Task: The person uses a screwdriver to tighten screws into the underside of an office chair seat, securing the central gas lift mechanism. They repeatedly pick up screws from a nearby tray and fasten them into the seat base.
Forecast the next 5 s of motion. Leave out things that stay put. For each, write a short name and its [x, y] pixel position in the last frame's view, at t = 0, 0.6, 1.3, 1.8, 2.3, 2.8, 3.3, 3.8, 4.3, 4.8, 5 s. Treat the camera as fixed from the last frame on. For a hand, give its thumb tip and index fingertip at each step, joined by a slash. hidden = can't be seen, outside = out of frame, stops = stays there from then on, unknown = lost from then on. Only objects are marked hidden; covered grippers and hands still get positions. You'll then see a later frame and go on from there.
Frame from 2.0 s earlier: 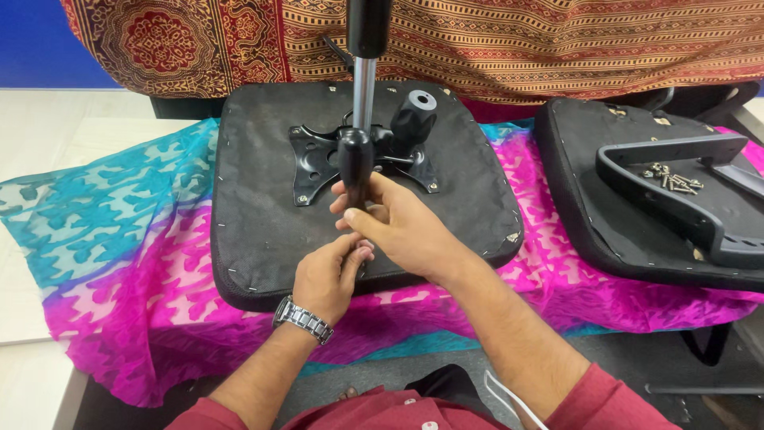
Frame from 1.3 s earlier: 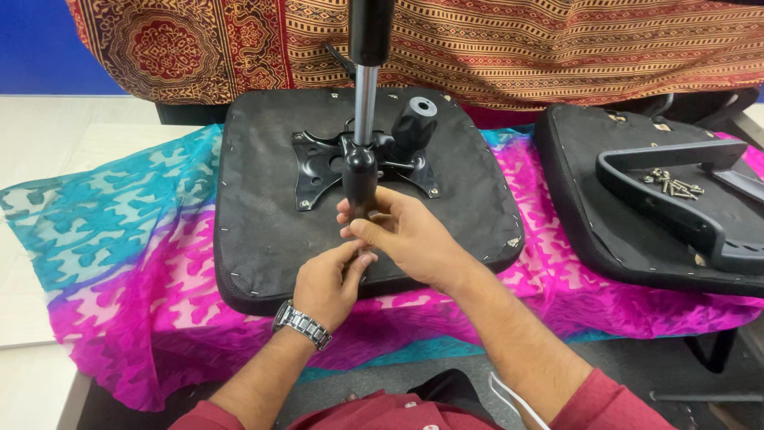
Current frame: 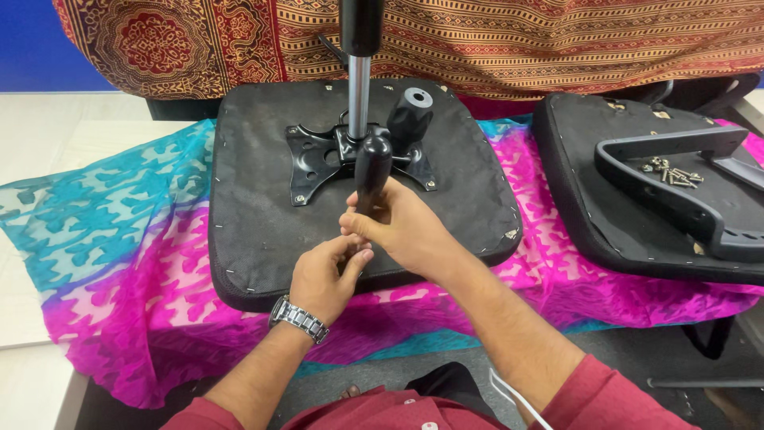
black-handled screwdriver: [368, 186] [365, 187] [373, 185] [369, 193] [372, 181] [359, 193] [362, 189] [389, 197] [368, 189] [380, 188] [377, 191]

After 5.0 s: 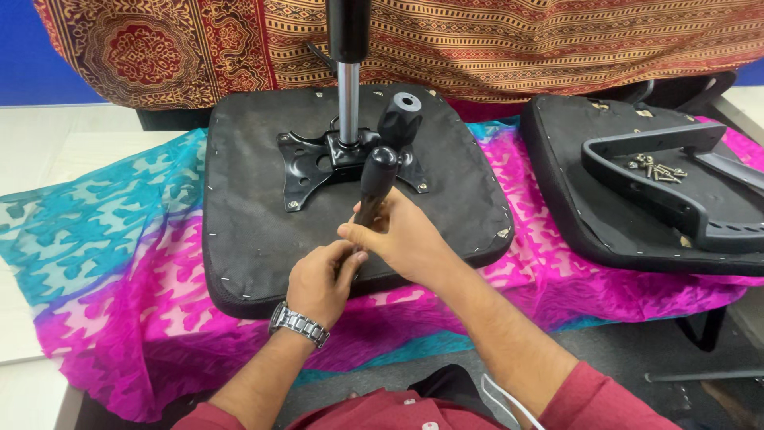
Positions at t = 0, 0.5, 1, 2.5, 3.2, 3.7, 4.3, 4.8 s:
right hand: [348, 229]/[358, 213] [346, 229]/[343, 221] [348, 232]/[347, 212] [343, 228]/[354, 214] [352, 224]/[350, 208] [349, 224]/[361, 211] [346, 221]/[351, 208] [354, 217]/[350, 195]

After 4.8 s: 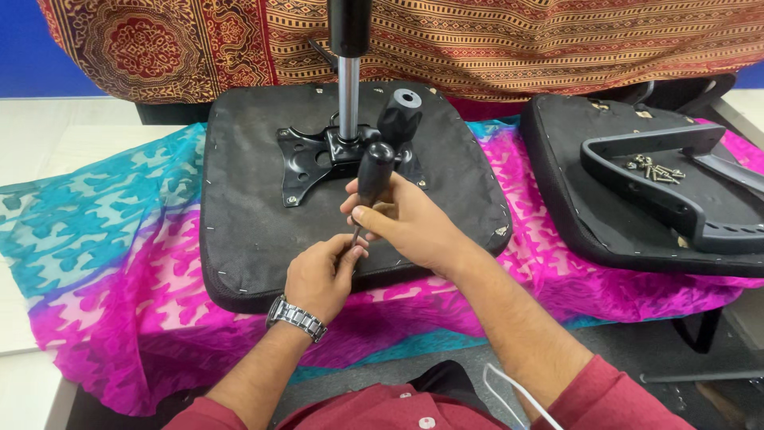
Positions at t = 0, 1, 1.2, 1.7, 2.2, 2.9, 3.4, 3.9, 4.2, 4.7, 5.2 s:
black-handled screwdriver: [370, 188] [365, 192] [377, 205] [372, 195] [393, 199] [377, 198] [374, 196] [372, 198] [364, 197] [362, 202] [373, 198]
right hand: [353, 214]/[349, 192] [355, 224]/[350, 200] [353, 235]/[365, 215] [353, 227]/[348, 213] [354, 221]/[360, 218] [348, 225]/[353, 213] [349, 226]/[356, 210] [348, 228]/[359, 209] [343, 228]/[352, 209] [340, 234]/[350, 207] [347, 230]/[367, 212]

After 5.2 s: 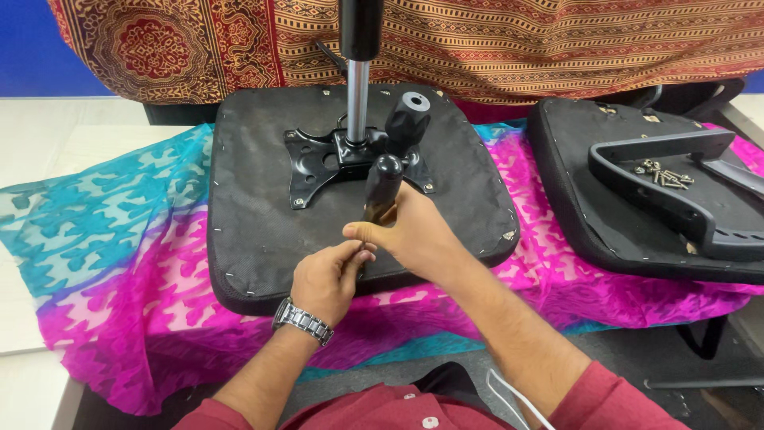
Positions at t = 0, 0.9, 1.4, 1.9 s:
right hand: [352, 231]/[372, 212] [349, 230]/[341, 214] [350, 236]/[372, 216] [352, 234]/[350, 211]

